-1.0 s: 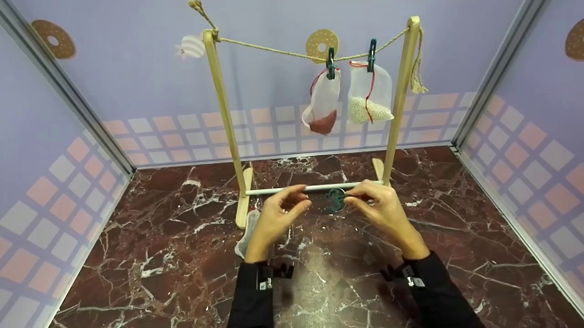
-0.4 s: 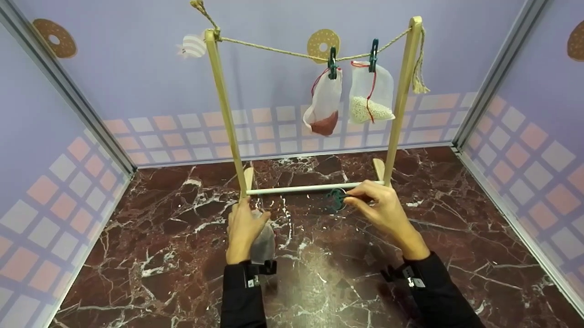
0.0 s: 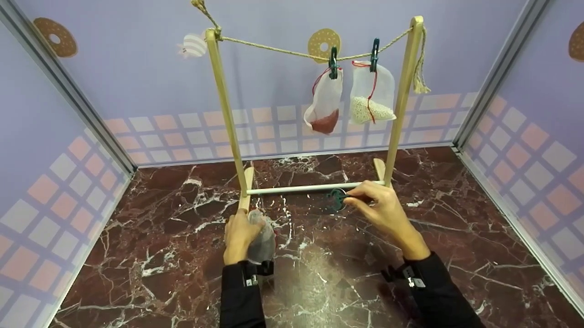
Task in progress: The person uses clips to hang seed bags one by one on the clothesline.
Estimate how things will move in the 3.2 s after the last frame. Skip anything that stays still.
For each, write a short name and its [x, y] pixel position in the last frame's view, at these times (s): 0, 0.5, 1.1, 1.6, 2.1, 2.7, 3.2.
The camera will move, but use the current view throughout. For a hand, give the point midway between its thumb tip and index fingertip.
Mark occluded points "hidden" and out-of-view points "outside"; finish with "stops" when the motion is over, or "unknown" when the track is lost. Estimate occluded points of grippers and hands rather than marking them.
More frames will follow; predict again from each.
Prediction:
mesh bag of dark seeds: [261, 240] [265, 240] [268, 236] [270, 232] [272, 221] [272, 210] [279, 161]
dark green clip: [339, 199] [338, 199] [338, 199] [338, 199] [337, 199] [336, 197] [323, 142]
left hand: [251, 213] [254, 220] [265, 216] [267, 211] [266, 201] [268, 189] [274, 138]
right hand: [343, 196] [343, 196] [344, 197] [343, 196] [343, 197] [341, 194] [330, 145]

